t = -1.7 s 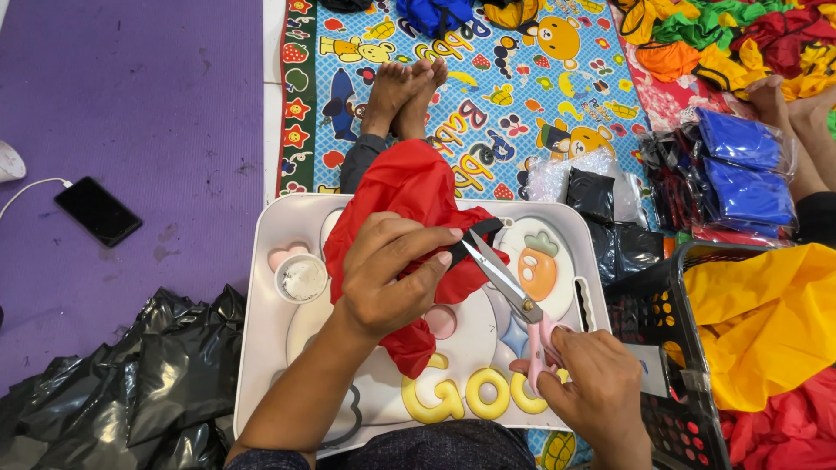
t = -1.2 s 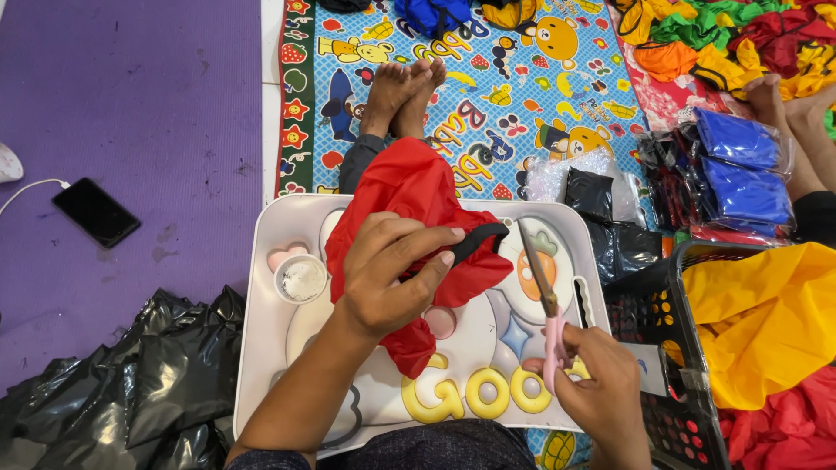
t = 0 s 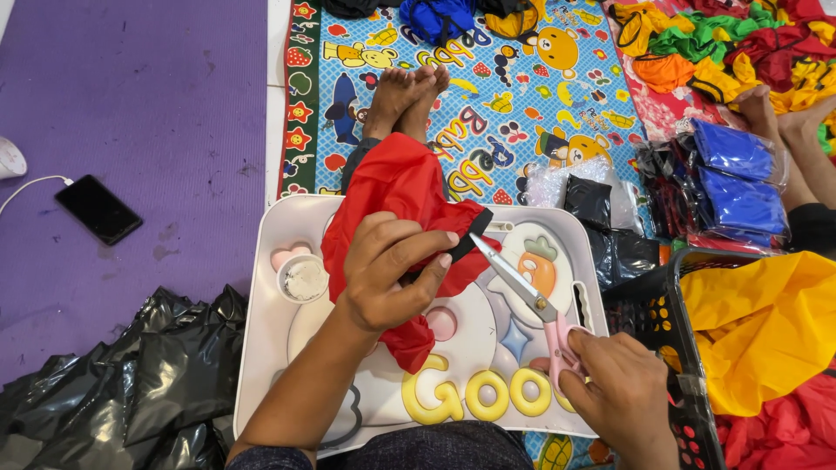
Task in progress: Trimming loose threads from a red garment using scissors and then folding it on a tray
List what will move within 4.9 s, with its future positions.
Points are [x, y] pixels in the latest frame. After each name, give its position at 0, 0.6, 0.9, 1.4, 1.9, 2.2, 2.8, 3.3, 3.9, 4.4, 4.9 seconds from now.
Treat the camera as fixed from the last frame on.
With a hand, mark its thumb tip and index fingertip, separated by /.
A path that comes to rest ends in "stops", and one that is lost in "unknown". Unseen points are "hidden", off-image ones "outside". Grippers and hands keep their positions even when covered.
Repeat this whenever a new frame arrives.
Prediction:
red garment with black trim: [408, 235] [427, 262] [448, 311] [450, 315] [451, 323] [447, 323] [445, 325] stops
pink-handled scissors: [543, 308] [560, 293] [546, 296] [530, 299] [525, 298] [529, 293] [523, 298] [517, 298] [533, 297] [517, 298] [511, 305]
left hand: [449, 244]/[433, 270] [449, 237]/[441, 234] [449, 235]/[443, 214] [454, 245]/[451, 222] [458, 259]/[457, 231] [459, 258]/[459, 232] [461, 253]/[456, 226] [458, 259]/[457, 229] [458, 250]/[456, 225] [466, 251]/[461, 229] [468, 254]/[460, 228]
right hand: [562, 365]/[569, 340] [540, 349]/[562, 329] [542, 359]/[560, 324] [530, 356]/[548, 330] [533, 348]/[546, 327] [541, 343]/[547, 326] [522, 354]/[538, 322] [520, 352]/[534, 327] [513, 352]/[534, 325] [513, 350]/[527, 333] [492, 374]/[516, 343]

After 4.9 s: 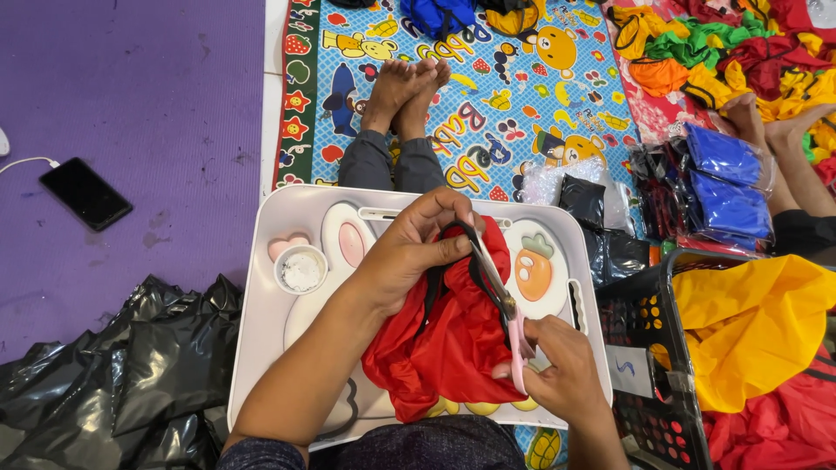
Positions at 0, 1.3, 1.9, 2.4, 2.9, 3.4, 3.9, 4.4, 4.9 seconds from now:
red garment with black trim: [441, 324] [436, 320] [430, 300] [432, 289] [448, 292] [452, 294] [446, 296] [449, 289] [452, 282]
pink-handled scissors: [507, 304] [524, 296] [561, 282] [559, 295] [541, 313] [540, 307] [547, 299] stops
left hand: [471, 251]/[464, 224] [466, 250]/[466, 224] [464, 241]/[471, 220] [447, 215]/[464, 212] [436, 225]/[461, 219] [458, 234]/[468, 230] [472, 239]/[479, 248] [472, 241]/[480, 259] [488, 249]/[482, 248]
right hand: [488, 372]/[511, 342] [510, 353]/[536, 331] [537, 341]/[552, 314] [559, 342]/[580, 337] [546, 356]/[558, 358] [548, 352]/[558, 349] [552, 284]/[560, 270] [505, 252]/[498, 251] [493, 261]/[501, 248]

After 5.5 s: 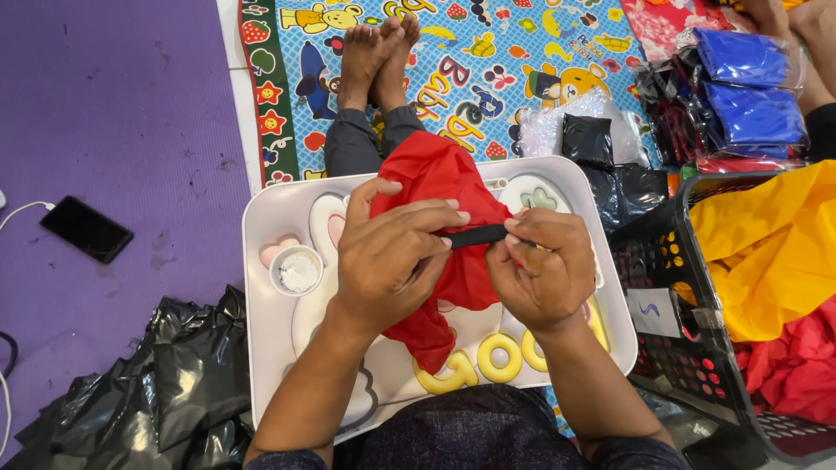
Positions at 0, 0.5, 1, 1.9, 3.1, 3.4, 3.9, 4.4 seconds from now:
red garment with black trim: [438, 242] [435, 254] [431, 254] [438, 255] [456, 259] [441, 256] [436, 255] [428, 254]
pink-handled scissors: [546, 268] [546, 268] [546, 268] [546, 268] [546, 268] [546, 268] [555, 262] [588, 238]
left hand: [453, 227]/[446, 256] [470, 242]/[464, 242] [469, 244]/[463, 255] [475, 246]/[473, 265] [448, 215]/[465, 206] [456, 226]/[462, 208] [461, 226]/[453, 205] [458, 218]/[446, 201]
right hand: [506, 225]/[508, 249] [495, 238]/[506, 243] [493, 246]/[495, 263] [507, 247]/[511, 264] [586, 251]/[587, 250] [565, 292]/[576, 292] [556, 308]/[569, 297] [576, 302]/[574, 277]

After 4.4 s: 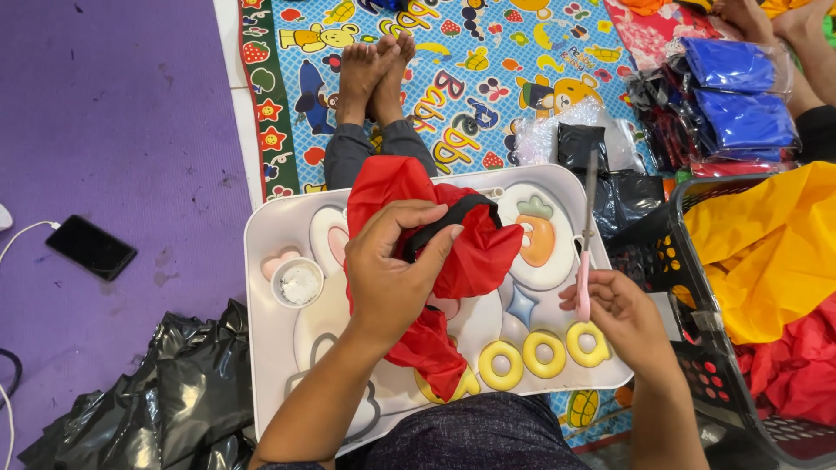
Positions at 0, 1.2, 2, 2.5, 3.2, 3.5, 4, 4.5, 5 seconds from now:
red garment with black trim: [428, 261] [414, 248] [413, 246] [436, 266] [432, 278] [430, 275] [429, 276] [435, 282] [445, 281]
pink-handled scissors: [587, 242] [537, 291] [548, 292] [551, 295] [524, 299] [521, 303] [516, 300] [522, 300] [582, 268]
left hand: [457, 226]/[445, 209] [464, 237]/[450, 231] [460, 233]/[446, 225] [441, 219]/[440, 220] [430, 213]/[439, 226] [433, 216]/[441, 227] [435, 217]/[441, 222] [428, 215]/[437, 234] [451, 235]/[465, 221]
right hand: [579, 305]/[577, 281] [544, 339]/[563, 315] [553, 339]/[566, 311] [555, 337]/[573, 312] [550, 333]/[564, 307] [554, 333]/[565, 308] [546, 334]/[556, 311] [554, 334]/[561, 311] [540, 301]/[574, 280]

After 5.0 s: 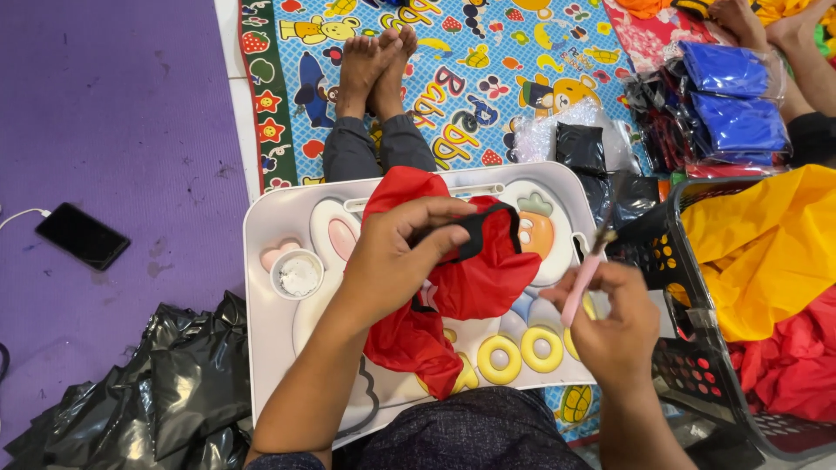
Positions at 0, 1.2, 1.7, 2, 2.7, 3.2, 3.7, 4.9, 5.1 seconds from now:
red garment with black trim: [447, 272] [435, 203] [434, 209] [431, 217] [423, 209] [409, 205] [404, 199] [402, 194] [401, 187]
pink-handled scissors: [602, 242] [587, 189] [546, 220] [526, 219] [544, 273] [539, 274] [532, 272] [546, 273] [522, 268]
left hand: [454, 226]/[468, 213] [483, 226]/[486, 212] [473, 220]/[471, 215] [467, 206]/[459, 212] [431, 198]/[431, 194] [434, 205]/[428, 202] [441, 211]/[436, 208] [437, 209]/[430, 202] [434, 211]/[429, 197]
right hand: [539, 295]/[572, 275] [513, 229]/[550, 226] [494, 256]/[528, 245] [486, 261]/[514, 250] [548, 327]/[567, 300] [557, 330]/[566, 299] [545, 328]/[558, 306] [537, 326]/[555, 308] [521, 326]/[545, 307]

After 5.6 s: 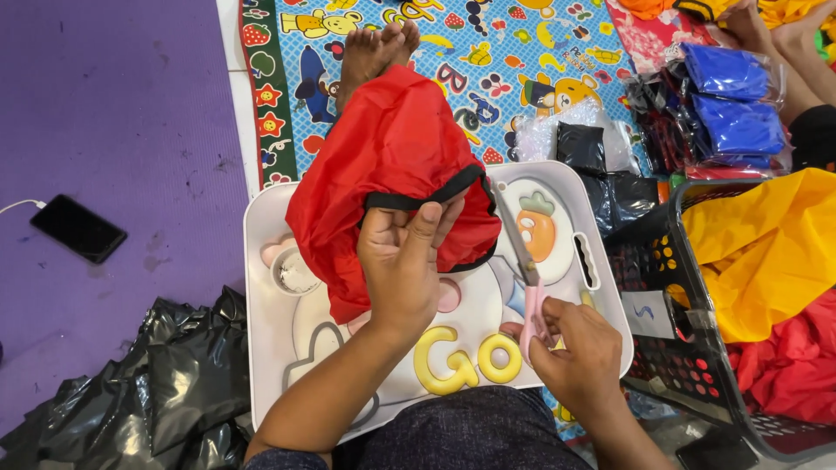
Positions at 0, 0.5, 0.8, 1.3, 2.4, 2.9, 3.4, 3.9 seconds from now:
red garment with black trim: [392, 187] [390, 188] [394, 187] [405, 192] [407, 192] [413, 197] [400, 199] [413, 207]
pink-handled scissors: [529, 273] [520, 268] [516, 269] [543, 268] [524, 264] [525, 269] [560, 254] [547, 258]
left hand: [432, 207]/[427, 184] [430, 208]/[422, 180] [432, 209]/[424, 186] [437, 212]/[431, 203] [434, 209]/[428, 206] [430, 207]/[424, 191] [427, 197]/[396, 177] [406, 191]/[408, 180]
right hand: [520, 329]/[538, 310] [520, 323]/[536, 308] [510, 323]/[536, 308] [506, 316]/[541, 301] [526, 303]/[548, 291] [519, 312]/[552, 301] [566, 298]/[583, 285] [560, 302]/[565, 300]

